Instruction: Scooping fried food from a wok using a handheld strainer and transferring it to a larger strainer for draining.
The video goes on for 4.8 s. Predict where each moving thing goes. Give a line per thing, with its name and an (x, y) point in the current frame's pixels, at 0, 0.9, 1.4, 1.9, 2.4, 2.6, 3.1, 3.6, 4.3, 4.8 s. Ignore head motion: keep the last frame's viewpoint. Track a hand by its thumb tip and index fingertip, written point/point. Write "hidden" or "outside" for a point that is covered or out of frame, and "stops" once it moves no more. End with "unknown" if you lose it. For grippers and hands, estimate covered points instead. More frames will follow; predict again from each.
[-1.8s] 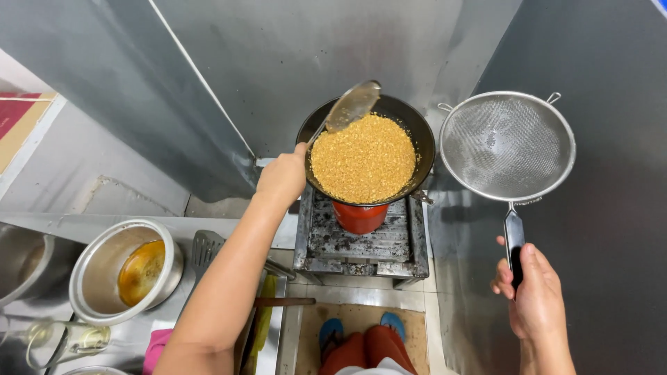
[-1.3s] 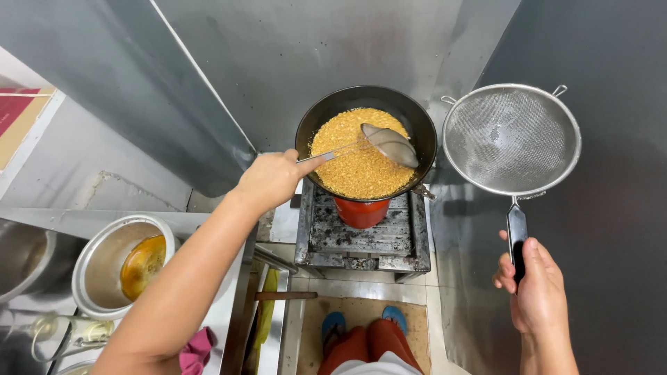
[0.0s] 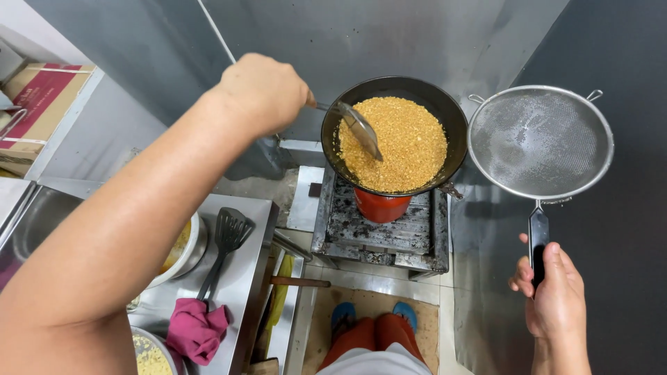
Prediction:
small flat mesh skimmer with metal handle: (360, 130) (367, 142) (394, 149) (416, 141) (374, 77) (361, 83) (388, 106) (385, 117) (348, 113) (396, 134)
large mesh strainer with black handle: (540, 143) (534, 137) (534, 139) (538, 140) (520, 133) (515, 135) (517, 130) (510, 131) (514, 135) (537, 137)
golden fried minced food: (394, 144) (397, 137) (390, 135) (378, 139) (390, 142) (390, 142) (396, 148) (391, 152) (394, 142) (417, 133)
left hand: (280, 91)/(313, 105) (254, 103)/(310, 109) (268, 139)/(317, 140) (295, 165)/(340, 150) (273, 159)/(307, 118) (274, 162)/(301, 123) (285, 189)/(319, 151) (283, 199)/(317, 157) (293, 187)/(308, 158) (369, 199)/(369, 181)
right hand: (555, 241)/(521, 236) (550, 239)/(518, 233) (550, 240)/(518, 234) (553, 239)/(520, 235) (541, 231)/(509, 227) (538, 231)/(505, 229) (538, 226)/(506, 225) (533, 226)/(502, 225) (537, 229)/(506, 228) (547, 236)/(525, 231)

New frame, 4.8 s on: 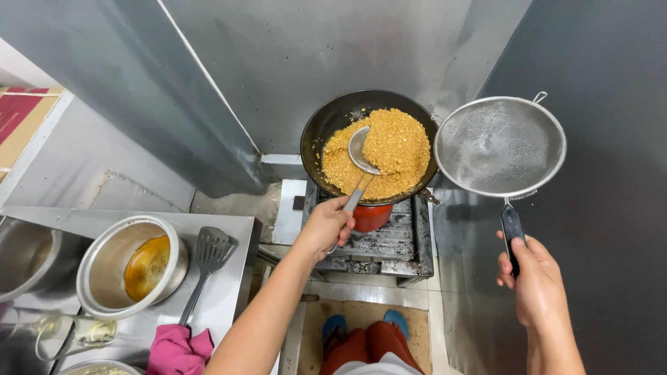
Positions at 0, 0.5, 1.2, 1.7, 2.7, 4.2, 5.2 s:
small flat mesh skimmer with metal handle: (370, 149) (339, 147) (383, 115) (397, 133) (341, 103) (332, 114) (367, 83)
large mesh strainer with black handle: (500, 147) (456, 137) (386, 140) (392, 142) (404, 135) (411, 134) (390, 140)
golden fried minced food: (391, 147) (363, 146) (386, 147) (395, 154) (401, 138) (408, 137) (385, 141)
left hand: (348, 214)/(347, 196) (321, 231)/(313, 209) (320, 247)/(326, 210) (311, 256)/(326, 213) (291, 199)/(297, 165) (306, 226)/(304, 205) (303, 227)/(307, 196)
right hand: (517, 240)/(497, 236) (481, 220)/(473, 227) (414, 203)/(404, 202) (422, 212)/(411, 212) (439, 205)/(434, 219) (438, 200)/(436, 219) (417, 205)/(409, 209)

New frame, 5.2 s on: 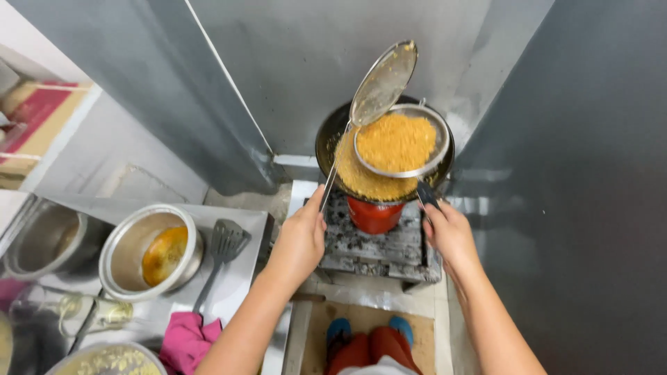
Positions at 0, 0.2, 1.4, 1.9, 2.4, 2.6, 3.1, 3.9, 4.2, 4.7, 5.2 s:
small flat mesh skimmer with metal handle: (382, 84) (353, 86) (382, 143) (358, 99) (404, 110) (388, 92) (349, 109) (397, 169) (383, 146) (355, 98) (404, 110)
large mesh strainer with black handle: (401, 141) (405, 143) (449, 129) (423, 143) (399, 141) (404, 138) (420, 122) (439, 117) (448, 127) (424, 147) (404, 141)
golden fried minced food: (396, 143) (401, 146) (442, 132) (417, 147) (398, 145) (400, 142) (417, 126) (435, 122) (442, 131) (421, 150) (403, 146)
left hand: (316, 219)/(320, 189) (305, 202)/(308, 176) (357, 212)/(357, 202) (316, 219)/(318, 195) (323, 238)/(334, 203) (317, 221)/(325, 188) (293, 175)/(304, 154) (332, 199)/(337, 192) (341, 204)/(343, 195) (314, 216)/(314, 192) (329, 229)/(337, 204)
right hand: (426, 205)/(417, 208) (434, 204)/(429, 226) (483, 205)/(474, 201) (450, 208)/(443, 213) (428, 205)/(420, 204) (435, 202)/(426, 203) (457, 189)/(448, 190) (476, 191)/(467, 188) (480, 202)/(472, 198) (452, 212)/(445, 216) (435, 207)/(425, 206)

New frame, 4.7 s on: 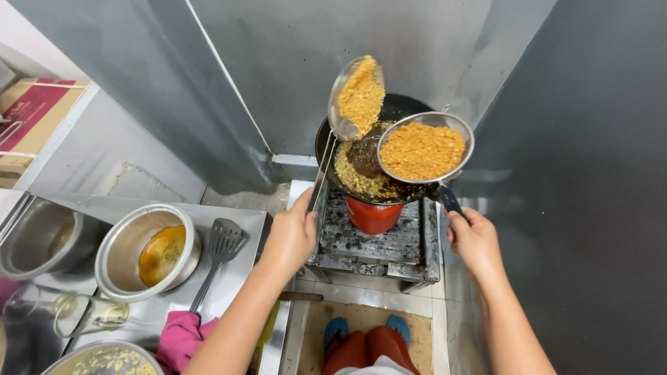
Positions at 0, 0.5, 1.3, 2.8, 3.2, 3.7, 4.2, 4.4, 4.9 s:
small flat mesh skimmer with metal handle: (355, 98) (405, 110) (399, 111) (394, 157) (355, 108) (343, 141) (390, 174) (399, 165) (349, 108)
large mesh strainer with black handle: (425, 148) (405, 142) (398, 146) (435, 111) (432, 113) (431, 121) (438, 121) (443, 124) (435, 145)
golden fried minced food: (422, 151) (404, 147) (397, 151) (432, 114) (428, 116) (427, 124) (434, 125) (439, 127) (432, 148)
left hand: (313, 217)/(314, 193) (328, 230)/(337, 205) (330, 221)/(338, 197) (323, 211)/(327, 197) (296, 170)/(304, 152) (268, 157)/(278, 154) (310, 198)/(320, 188) (330, 205)/(336, 192) (308, 208)/(307, 191)
right hand: (452, 213)/(445, 217) (435, 208)/(426, 207) (433, 208)/(425, 211) (474, 185)/(465, 183) (471, 187)/(462, 185) (472, 195)/(463, 192) (478, 198)/(469, 194) (482, 199)/(473, 196) (467, 213)/(459, 212)

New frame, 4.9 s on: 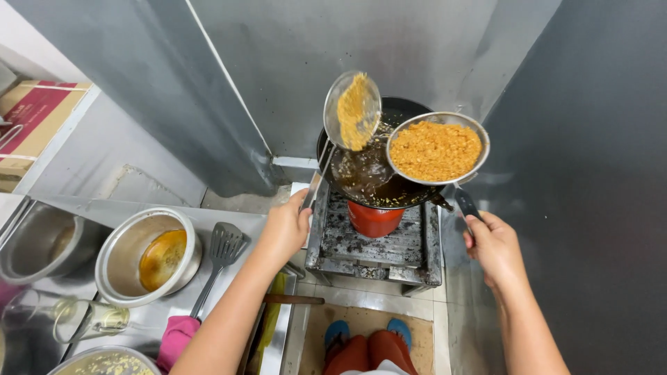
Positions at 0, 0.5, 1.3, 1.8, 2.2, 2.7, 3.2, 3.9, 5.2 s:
small flat mesh skimmer with metal handle: (352, 110) (414, 141) (414, 138) (344, 114) (388, 129) (407, 164) (366, 164) (383, 170) (401, 152)
large mesh strainer with black handle: (438, 148) (404, 149) (396, 157) (428, 120) (437, 80) (433, 89) (420, 107) (427, 93) (421, 83)
golden fried minced food: (435, 151) (393, 164) (392, 164) (425, 122) (433, 83) (429, 92) (416, 110) (422, 95) (417, 83)
left hand: (310, 211)/(309, 194) (337, 243)/(348, 220) (342, 240)/(350, 218) (308, 191)/(311, 175) (336, 187)/(342, 171) (320, 203)/(339, 188) (262, 195)/(291, 182) (279, 184)/(304, 180) (305, 201)/(322, 189)
right hand: (470, 217)/(462, 215) (437, 215)/(428, 213) (434, 216)/(427, 220) (478, 188)/(471, 188) (500, 161)/(483, 163) (494, 172)/(479, 174) (473, 186)/(459, 189) (484, 170)/(470, 172) (478, 155)/(464, 156)

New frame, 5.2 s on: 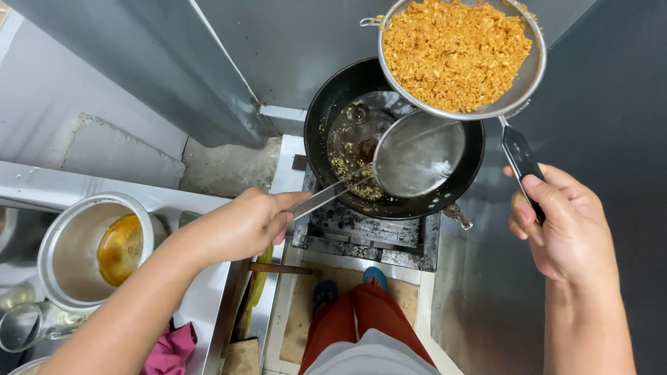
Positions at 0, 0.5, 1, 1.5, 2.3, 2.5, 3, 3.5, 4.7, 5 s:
small flat mesh skimmer with metal handle: (418, 154) (419, 155) (425, 149) (417, 138) (418, 127) (408, 128) (350, 91) (349, 116) (346, 145) (356, 148)
large mesh strainer with black handle: (462, 55) (456, 53) (466, 43) (469, 43) (467, 48) (467, 47) (467, 47) (457, 43) (456, 59) (458, 54)
left hand: (287, 217)/(310, 194) (297, 218)/(315, 195) (320, 219)/(333, 194) (338, 206)/(348, 186) (346, 196)/(350, 174) (346, 196)/(348, 175) (239, 180)/(284, 132) (268, 181)/(292, 190) (243, 92)/(253, 120) (255, 108)/(269, 130)
right hand: (527, 175)/(506, 172) (522, 176)/(501, 173) (530, 173)/(510, 170) (534, 179)/(515, 176) (534, 187)/(513, 183) (534, 188)/(511, 183) (531, 188)/(509, 184) (525, 183)/(503, 179) stops

